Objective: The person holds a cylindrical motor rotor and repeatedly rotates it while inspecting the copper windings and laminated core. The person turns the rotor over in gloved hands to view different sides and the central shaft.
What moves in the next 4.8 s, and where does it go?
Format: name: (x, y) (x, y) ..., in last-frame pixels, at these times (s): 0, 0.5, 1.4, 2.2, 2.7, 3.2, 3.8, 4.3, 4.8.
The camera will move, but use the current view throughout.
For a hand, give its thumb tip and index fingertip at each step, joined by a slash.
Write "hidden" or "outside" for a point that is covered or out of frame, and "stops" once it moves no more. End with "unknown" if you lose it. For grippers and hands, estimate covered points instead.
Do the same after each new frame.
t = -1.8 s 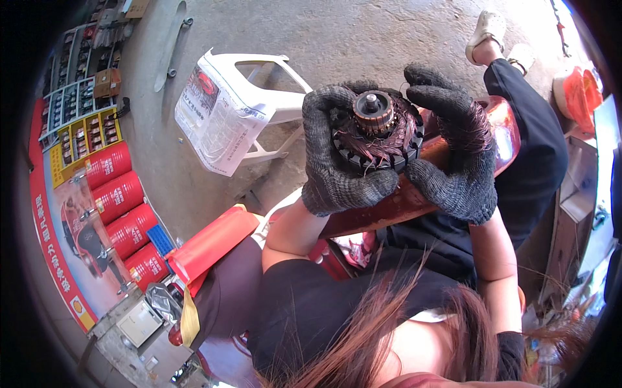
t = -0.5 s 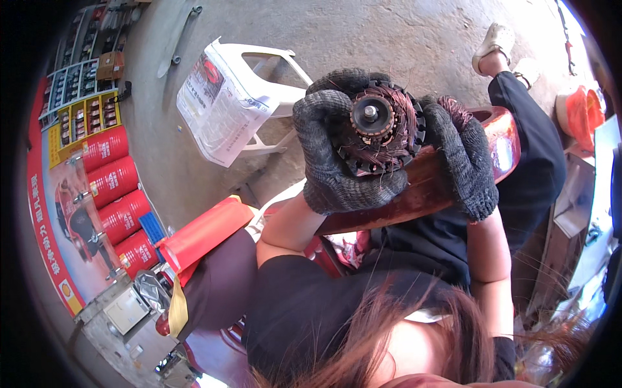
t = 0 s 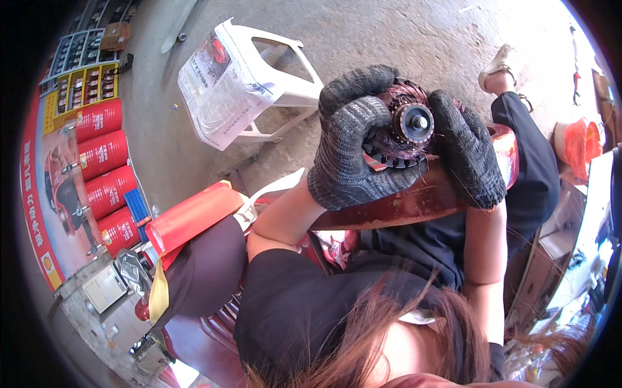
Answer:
motor rotor with copper windings: (398, 124) (400, 108) (402, 105) (408, 106) (411, 102) (408, 105) (404, 117) (415, 111) (417, 105)
coil of copper wire: (459, 106) (464, 102) (471, 104) (477, 106) (479, 106) (475, 104) stops
left hand: (419, 163)/(388, 106) (415, 165)/(383, 96) (406, 148)/(352, 95) (378, 142)/(362, 127) (390, 143)/(389, 122) (383, 134)/(384, 112) (392, 150)/(387, 127) (392, 152)/(381, 125) (375, 140)/(364, 124)
right hand: (427, 137)/(421, 98) (419, 125)/(422, 82) (433, 124)/(434, 85) (435, 126)/(438, 82) (432, 124)/(438, 81) (434, 123)/(437, 79) (439, 103)/(421, 85) (435, 113)/(436, 78) (440, 113)/(446, 75)

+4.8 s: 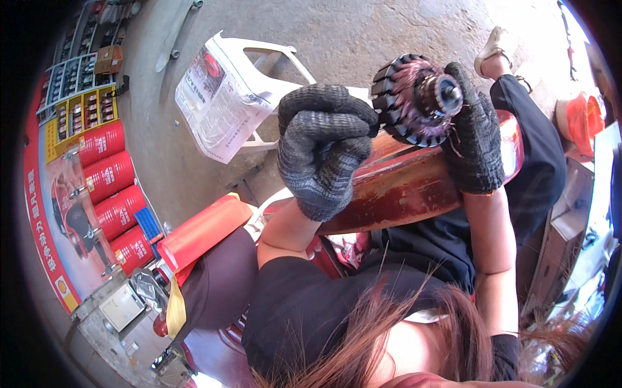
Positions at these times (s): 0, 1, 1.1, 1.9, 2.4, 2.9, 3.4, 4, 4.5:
motor rotor with copper windings: (414, 100) (388, 118) (359, 97) (333, 79) (311, 74) (319, 83) (338, 86) (371, 106) (367, 102)
coil of copper wire: (469, 94) (462, 96) (483, 90) (395, 119) (403, 124) (397, 153) (381, 167) (466, 130) (423, 199)
left hand: (373, 141)/(360, 126) (364, 101)/(382, 84) (289, 81)/(355, 67) (295, 93)/(336, 59) (267, 86)/(306, 51) (265, 107)/(325, 52) (270, 114)/(338, 57) (381, 129)/(364, 68) (355, 96)/(369, 74)
right hand: (438, 105)/(439, 66) (431, 85)/(407, 80) (458, 71)/(423, 65) (361, 131)/(352, 135) (380, 137)/(369, 162) (410, 119)/(348, 158) (406, 125)/(345, 153) (476, 155)/(435, 145) (399, 246)/(366, 231)

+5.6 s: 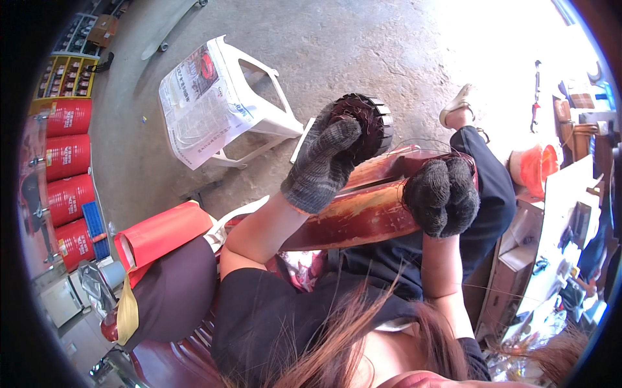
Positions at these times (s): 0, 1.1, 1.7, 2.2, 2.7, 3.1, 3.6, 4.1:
motor rotor with copper windings: (362, 127) (363, 131) (373, 121) (360, 118) (355, 118) (361, 157) (380, 211) (378, 197)
coil of copper wire: (449, 161) (377, 201) (479, 213) (502, 158) (498, 183) (513, 163) (449, 146) (441, 202)
left hand: (353, 120)/(366, 104) (350, 121)/(371, 120) (340, 129)/(378, 106) (333, 107)/(363, 94) (335, 108)/(359, 96) (314, 149)/(381, 117) (352, 258)/(410, 177) (351, 243)/(393, 155)
right hand: (470, 176)/(444, 184) (331, 204)/(307, 177) (450, 209)/(429, 172) (439, 142)/(432, 101) (475, 146)/(463, 95) (486, 129)/(476, 93) (409, 151)/(398, 116) (425, 242)/(424, 208)

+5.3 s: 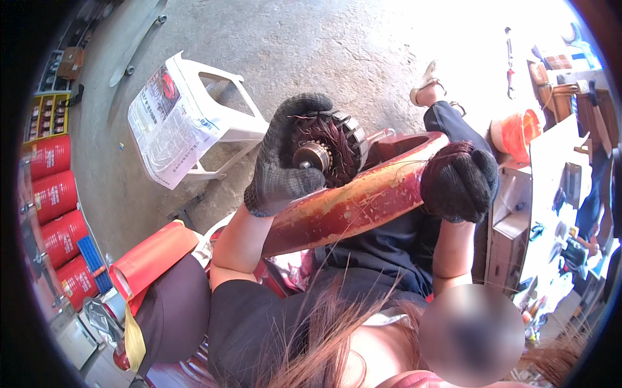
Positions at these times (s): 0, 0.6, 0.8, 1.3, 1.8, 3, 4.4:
motor rotor with copper windings: (328, 148) (328, 139) (332, 136) (314, 122) (343, 142) (339, 148) (355, 191)
coil of copper wire: (447, 160) (435, 197) (426, 199) (414, 209) (391, 182) (422, 176) (413, 149)
left hand: (323, 178)/(312, 97) (333, 158)/(323, 95) (333, 149)/(324, 93) (300, 115)/(305, 86) (331, 120)/(357, 116) (342, 150)/(347, 117) (358, 228)/(373, 162)
right hand: (466, 155)/(465, 118) (464, 185)/(466, 139) (466, 173)/(466, 128) (440, 200)/(434, 171) (426, 124)/(458, 169) (371, 196)/(339, 160) (389, 185)/(384, 151)

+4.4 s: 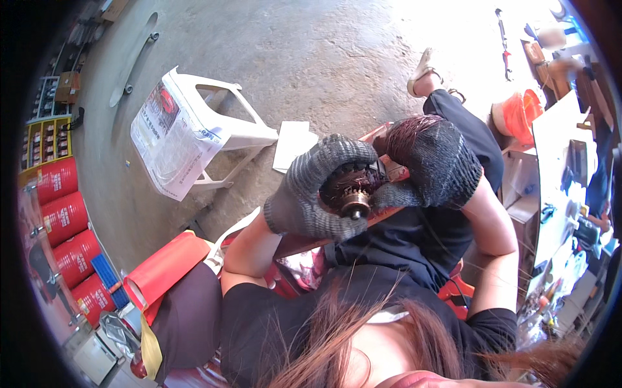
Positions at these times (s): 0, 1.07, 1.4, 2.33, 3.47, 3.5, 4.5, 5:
motor rotor with copper windings: (354, 186) (307, 135) (347, 166) (306, 132) (307, 131) (310, 131) (346, 151) (312, 129)
coil of copper wire: (410, 139) (437, 173) (470, 157) (384, 106) (477, 110) (482, 103) (467, 157) (460, 157)
left hand: (360, 223)/(368, 156) (263, 132)/(306, 100) (353, 204)/(340, 120) (340, 153)/(282, 99) (274, 119)/(308, 106) (275, 120)/(311, 105) (360, 177)/(344, 114) (279, 113)/(313, 105)
right hand: (390, 178)/(381, 143) (432, 189)/(407, 166) (568, 169)/(457, 93) (355, 139)/(365, 112) (558, 149)/(505, 45) (559, 149)/(495, 32) (429, 184)/(424, 167) (521, 156)/(473, 104)

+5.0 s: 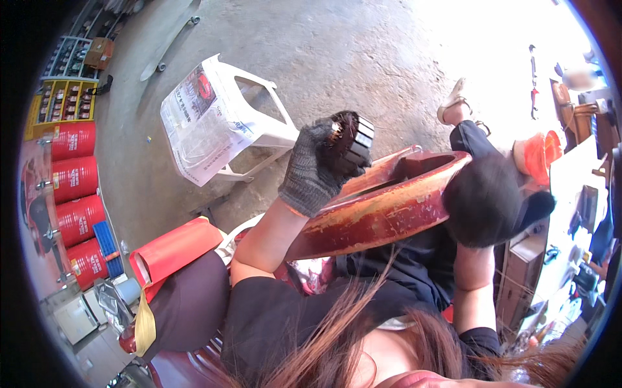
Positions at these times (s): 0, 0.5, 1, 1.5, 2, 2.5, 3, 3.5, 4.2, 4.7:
motor rotor with copper windings: (349, 143) (367, 174) (341, 133) (352, 153) (375, 179) (340, 142) (346, 158) (359, 175) (339, 135) (355, 167)
coil of copper wire: (481, 189) (414, 135) (445, 187) (434, 224) (502, 175) (501, 154) (458, 113) (426, 203) (515, 152) (439, 141)
left hand: (322, 121)/(353, 120) (381, 195)/(380, 139) (307, 115)/(342, 107) (315, 134)/(356, 124) (384, 202)/(385, 145) (316, 124)/(339, 120) (306, 146)/(356, 117) (363, 198)/(359, 129) (307, 117)/(347, 112) (348, 182)/(353, 122)
right hand: (535, 195)/(500, 143) (394, 164)/(398, 153) (443, 218)/(430, 193) (441, 227)/(410, 205) (564, 188)/(520, 143) (553, 182)/(513, 88) (421, 133)/(423, 90) (467, 203)/(457, 187) (574, 170)/(552, 107) (409, 184)/(420, 153)

